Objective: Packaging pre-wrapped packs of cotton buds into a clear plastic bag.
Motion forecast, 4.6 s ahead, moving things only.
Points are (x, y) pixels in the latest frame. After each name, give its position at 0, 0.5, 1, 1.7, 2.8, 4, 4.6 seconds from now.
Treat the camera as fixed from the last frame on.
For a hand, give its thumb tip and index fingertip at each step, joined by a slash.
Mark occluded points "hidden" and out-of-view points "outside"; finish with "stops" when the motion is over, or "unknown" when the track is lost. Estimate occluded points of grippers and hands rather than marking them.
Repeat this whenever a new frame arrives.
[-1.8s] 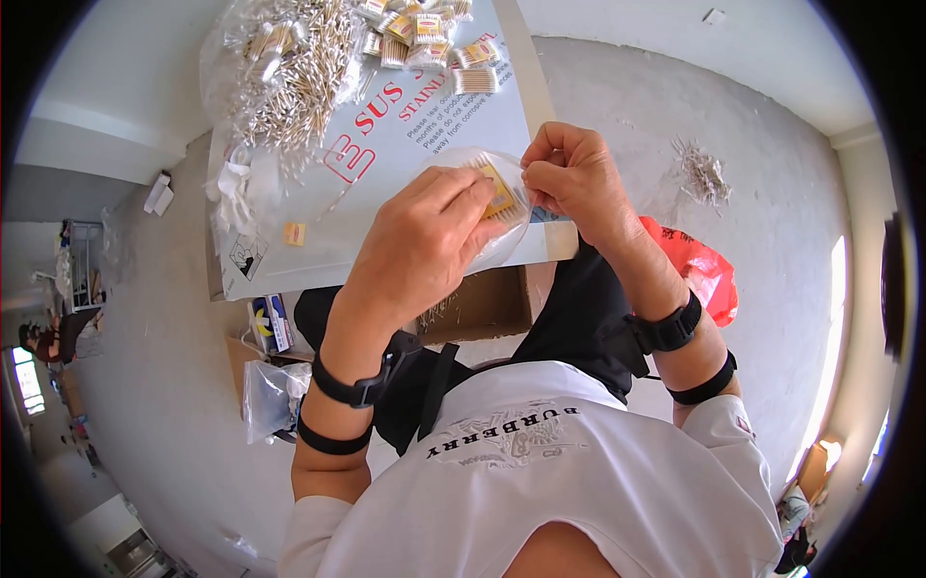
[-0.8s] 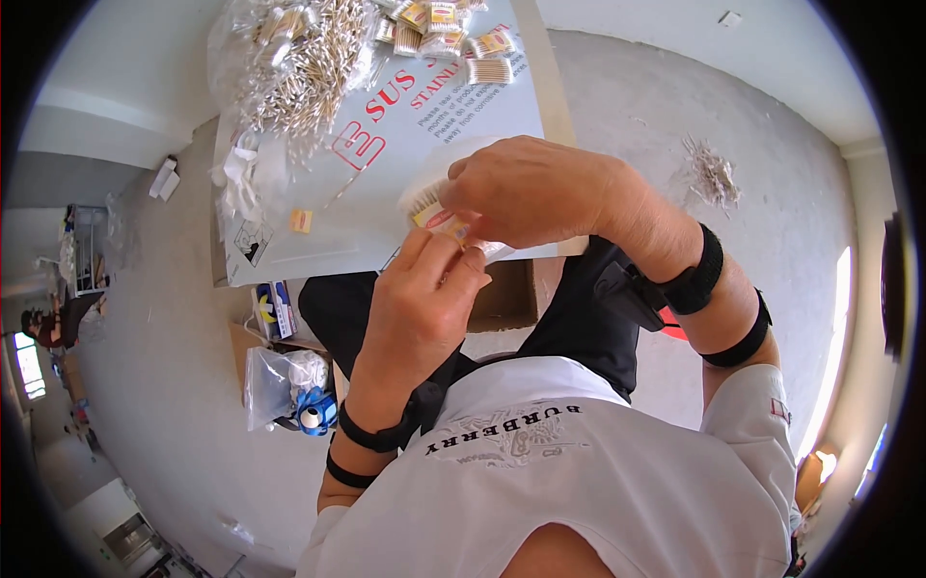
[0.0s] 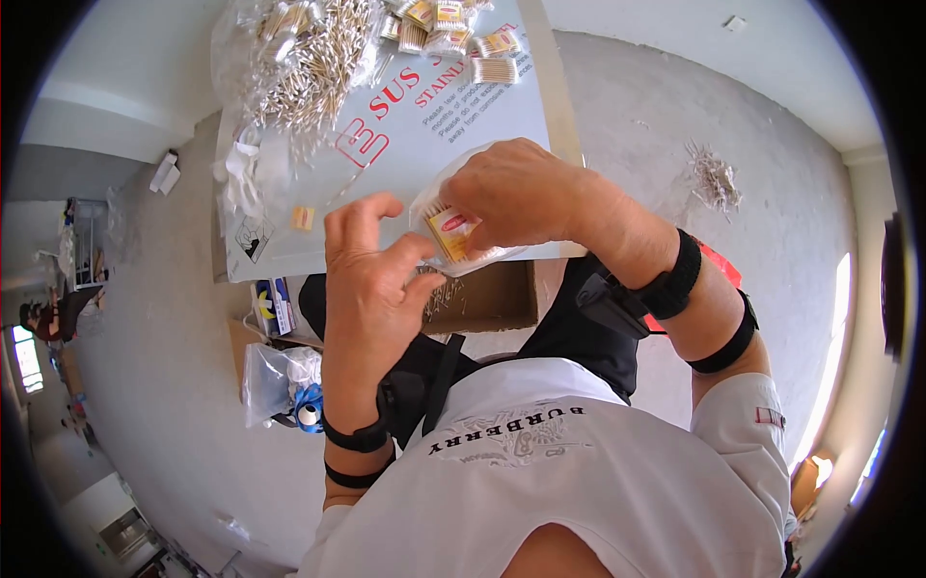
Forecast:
clear plastic bag of cotton bud packs: (463, 214) (465, 220) (480, 195) (485, 198) (481, 201) (463, 223) (459, 224)
left hand: (430, 276)/(427, 248) (416, 253)/(411, 246) (415, 248)/(409, 242) (414, 244)/(403, 234) (402, 244)/(395, 240) (378, 243)/(371, 246) (385, 245)/(377, 250)
right hand: (475, 242)/(470, 211) (475, 240)/(473, 217) (435, 248)/(433, 233) (435, 238)/(434, 237) (441, 239)/(421, 216) (439, 252)/(435, 238) (445, 240)/(435, 231)

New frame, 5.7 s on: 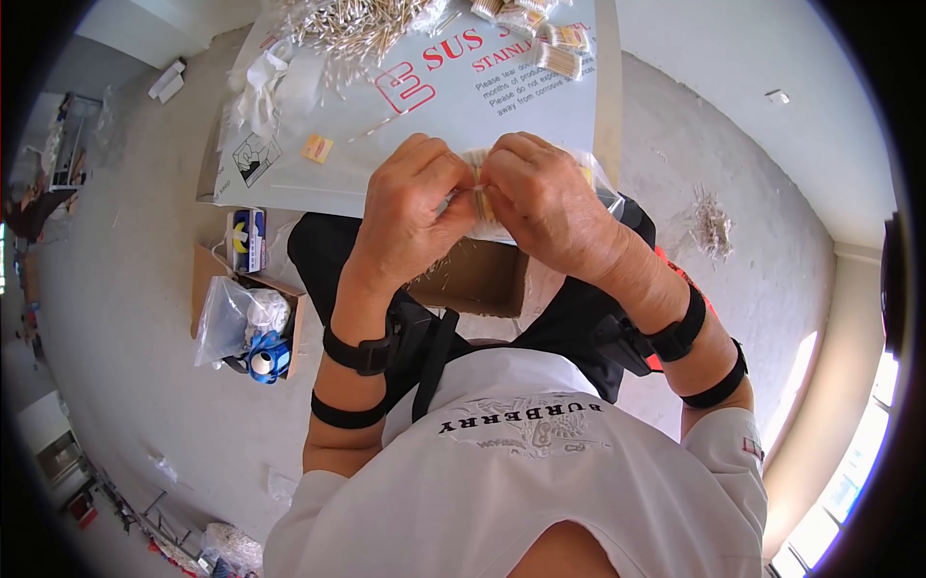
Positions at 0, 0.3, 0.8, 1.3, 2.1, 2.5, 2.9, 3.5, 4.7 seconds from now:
clear plastic bag of cotton bud packs: (528, 194) (525, 192) (529, 195) (508, 196) (507, 200) (510, 199) (510, 196) (502, 198) (502, 201)
left hand: (460, 194)/(456, 188) (418, 201)/(416, 191) (470, 193)/(465, 188) (460, 192)/(456, 184) (471, 192)/(468, 188) (481, 192)/(486, 183) (471, 193)/(470, 190) (474, 196)/(474, 188) (467, 198)/(470, 195)

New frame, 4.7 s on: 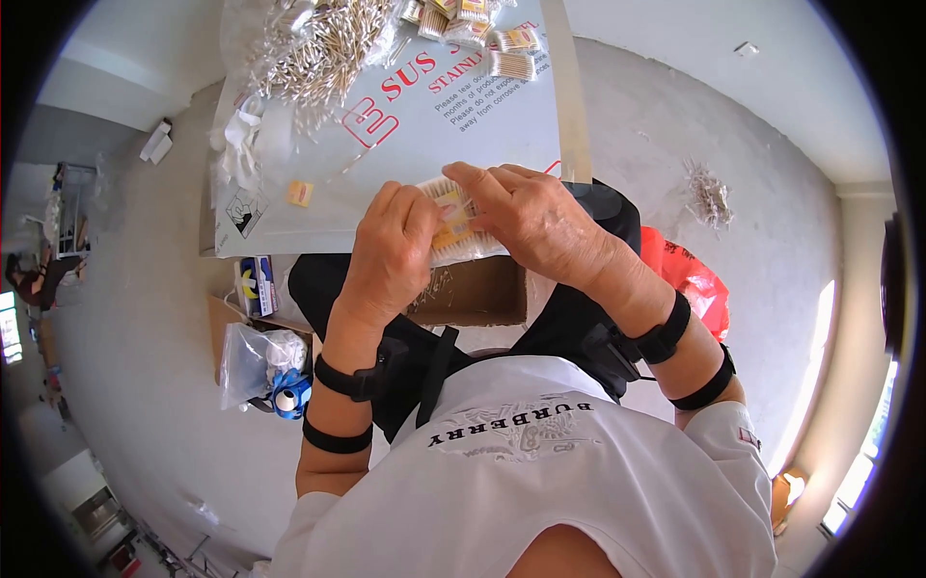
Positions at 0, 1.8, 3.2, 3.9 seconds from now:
clear plastic bag of cotton bud packs: (463, 217) (472, 210) (462, 211) (485, 204)
left hand: (431, 220)/(431, 217) (446, 205)/(447, 206) (387, 222)/(387, 222) (397, 224)/(391, 224)
right hand: (480, 222)/(481, 205) (488, 210)/(494, 197) (486, 204)/(495, 195) (437, 220)/(438, 210)

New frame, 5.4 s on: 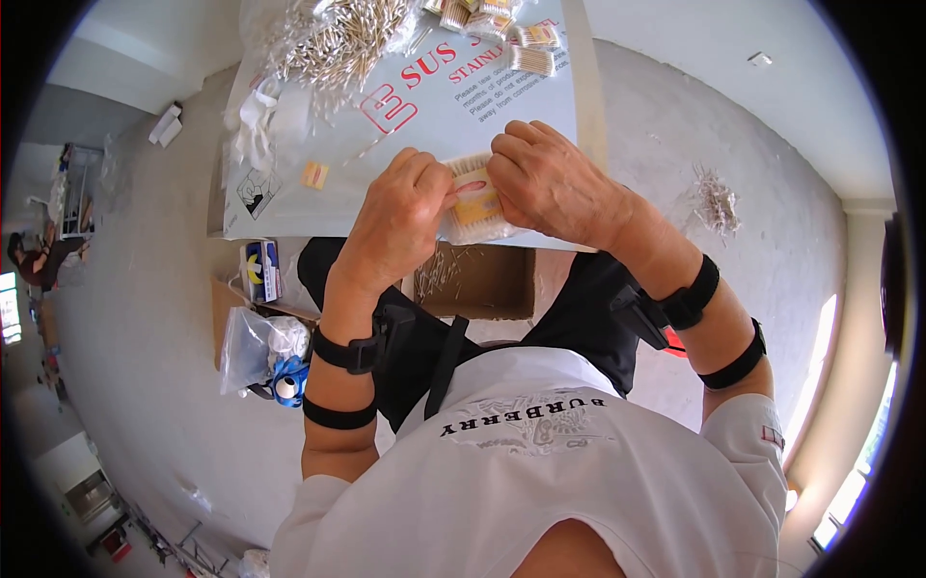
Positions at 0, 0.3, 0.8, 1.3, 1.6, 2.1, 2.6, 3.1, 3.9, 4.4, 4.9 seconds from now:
clear plastic bag of cotton bud packs: (483, 197) (483, 196) (487, 195) (495, 191) (496, 195) (505, 195) (511, 190) (523, 189) (481, 193) (500, 195) (516, 193)
left hand: (448, 197)/(441, 191) (444, 197)/(435, 192) (468, 189)/(455, 190) (462, 186)/(463, 183) (463, 195)/(460, 190) (484, 189)/(484, 185) (483, 187)/(479, 185) (495, 188)/(491, 186) (413, 203)/(413, 196) (483, 200)/(486, 182) (482, 192)/(475, 191)
right hand: (504, 190)/(513, 183) (507, 192)/(517, 179) (507, 193)/(515, 178) (530, 189)/(533, 173) (521, 194)/(525, 179) (514, 194)/(521, 177) (562, 181)/(570, 174) (579, 173)/(584, 150) (520, 183)/(532, 176) (524, 192)/(528, 179) (596, 190)/(602, 181)

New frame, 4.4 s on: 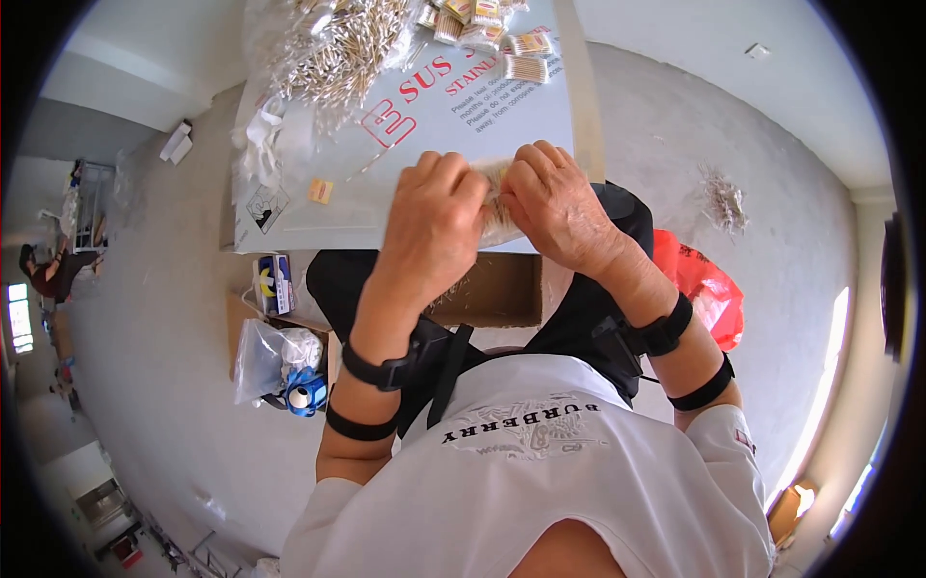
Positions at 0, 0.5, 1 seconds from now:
left hand: (475, 208)/(477, 191) (476, 201)/(467, 200) (493, 245)/(465, 158)
right hand: (517, 198)/(519, 185) (588, 193)/(593, 183) (528, 243)/(521, 141)

